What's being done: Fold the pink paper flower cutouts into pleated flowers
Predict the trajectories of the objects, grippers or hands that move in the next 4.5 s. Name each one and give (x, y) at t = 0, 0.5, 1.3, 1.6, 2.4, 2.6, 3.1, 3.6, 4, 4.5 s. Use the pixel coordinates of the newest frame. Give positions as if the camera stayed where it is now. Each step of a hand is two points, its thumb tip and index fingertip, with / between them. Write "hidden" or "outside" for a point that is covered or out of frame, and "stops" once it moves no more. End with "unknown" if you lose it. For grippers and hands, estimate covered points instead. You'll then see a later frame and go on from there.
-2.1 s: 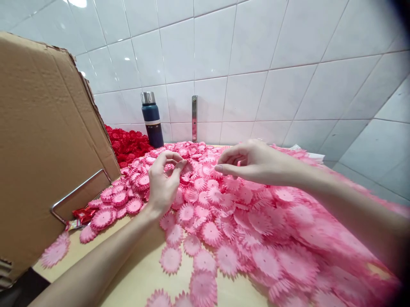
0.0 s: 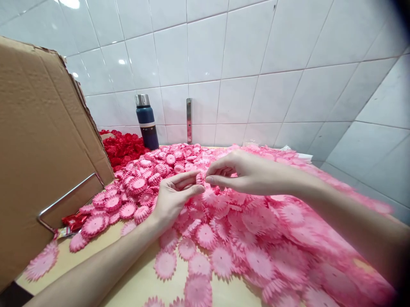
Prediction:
pink paper flower cutout: (202, 177) (200, 179) (199, 178) (199, 178) (217, 151) (219, 150) (201, 174) (202, 174) (225, 149) (200, 177)
left hand: (205, 187)/(199, 171) (206, 189)/(200, 169) (205, 186)/(200, 168) (204, 186)/(199, 168) (173, 164)/(166, 158) (173, 165)/(162, 152) (206, 185)/(202, 184) (200, 181)/(200, 185) (196, 181)/(193, 179) (206, 184)/(203, 186)
right hand: (208, 180)/(212, 190) (205, 183)/(207, 196) (205, 180)/(203, 188) (204, 179)/(204, 187) (219, 147)/(222, 155) (222, 146)/(224, 153) (204, 179)/(208, 187) (208, 176)/(213, 185) (230, 149)/(232, 155) (202, 178)/(205, 187)

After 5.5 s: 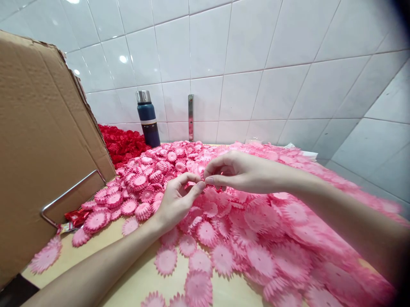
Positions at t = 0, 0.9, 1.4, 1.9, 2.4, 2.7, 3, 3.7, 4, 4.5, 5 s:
pink paper flower cutout: (202, 177) (204, 174) (202, 172) (203, 169) (220, 157) (207, 171) (202, 178) stops
left hand: (207, 183)/(205, 185) (203, 179)/(205, 184) (203, 179)/(203, 183) (201, 178)/(201, 184) (200, 186)/(197, 187) (202, 181)/(201, 187) (209, 183)/(205, 189) stops
right hand: (207, 181)/(208, 189) (208, 177)/(208, 185) (207, 176)/(209, 183) (210, 170)/(212, 176) (223, 157)/(224, 163) (211, 172)/(210, 177) (207, 181)/(205, 188) (204, 179)/(207, 188) (205, 180)/(208, 185) (204, 183)/(210, 189) (209, 181)/(213, 186)

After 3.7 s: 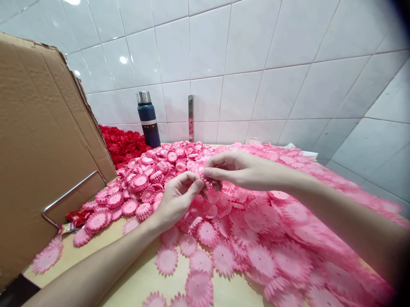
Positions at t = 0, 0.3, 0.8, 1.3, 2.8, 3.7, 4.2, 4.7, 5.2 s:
right hand: (204, 179)/(208, 188) (205, 181)/(208, 186) (204, 183)/(210, 189) (209, 181)/(214, 186) (209, 178)/(210, 180) (207, 183)/(209, 188) (209, 182)/(214, 190) (206, 184)/(209, 189) (215, 173)/(223, 177)

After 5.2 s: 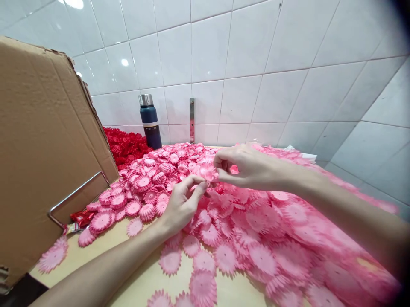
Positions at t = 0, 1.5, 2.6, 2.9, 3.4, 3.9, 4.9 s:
pink paper flower cutout: hidden hidden (247, 202) (243, 203) (215, 198) (206, 186) (210, 188)
left hand: (208, 183)/(211, 189) (212, 188)/(207, 182) (213, 194)/(208, 199) (222, 202)/(222, 197) (225, 207)/(227, 203) (212, 191)/(210, 189) (208, 187)/(216, 196)
right hand: (218, 175)/(225, 179) (229, 179)/(226, 173) (243, 210)/(237, 205) (242, 203)/(239, 189) (220, 199)/(219, 184) (245, 160)/(248, 154) (219, 192)/(223, 195)

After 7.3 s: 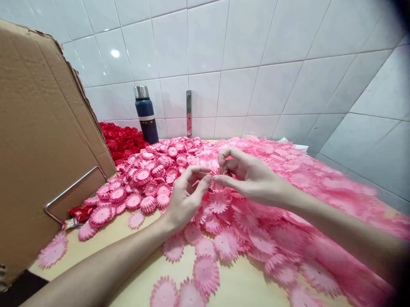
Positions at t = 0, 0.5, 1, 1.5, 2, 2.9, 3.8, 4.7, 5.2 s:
pink paper flower cutout: (213, 176) (214, 182) (219, 182) hidden hidden hidden hidden hidden hidden
pink paper flower cutout: hidden hidden hidden hidden hidden (211, 175) (213, 178) (215, 184) (214, 184)
left hand: (212, 179)/(213, 172) (221, 188)/(216, 180) (213, 181)/(207, 178) (198, 173)/(199, 158) (208, 174)/(197, 166) (208, 176)/(206, 173) (213, 180)/(219, 182) (222, 188)/(224, 188) (208, 174)/(208, 180)
right hand: (214, 182)/(223, 170) (213, 182)/(221, 172) (223, 190)/(224, 178) (232, 176)/(226, 166) (226, 167)/(225, 163) (215, 178)/(211, 166) (214, 179)/(229, 173) (213, 182)/(225, 179) (223, 191)/(223, 172)

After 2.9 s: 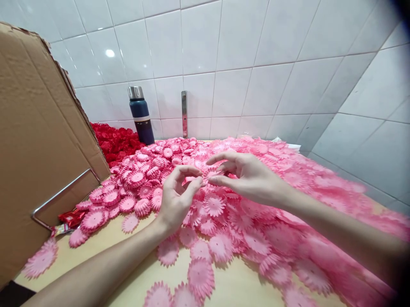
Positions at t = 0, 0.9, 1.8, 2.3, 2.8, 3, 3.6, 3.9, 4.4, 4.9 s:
pink paper flower cutout: (206, 177) (207, 180) (209, 185) (208, 186) (209, 177) (210, 177) hidden hidden hidden hidden
pink paper flower cutout: hidden hidden hidden hidden hidden hidden hidden (260, 186) (227, 189) (199, 167)
left hand: (202, 177)/(200, 174) (207, 181)/(213, 183) (216, 189)/(219, 189) (202, 176)/(203, 182) (209, 178)/(209, 179) (204, 176)/(204, 180) (210, 183)/(201, 179) (216, 189)/(210, 180) (223, 197)/(225, 188) (201, 175)/(200, 173)
right hand: (209, 179)/(205, 167) (208, 181)/(222, 174) (207, 184)/(219, 180) (216, 192)/(217, 174) (214, 182)/(219, 173) (219, 181)/(226, 172) (256, 191)/(264, 179) (255, 195)/(253, 180) (231, 194)/(229, 173) (245, 168)/(259, 167)

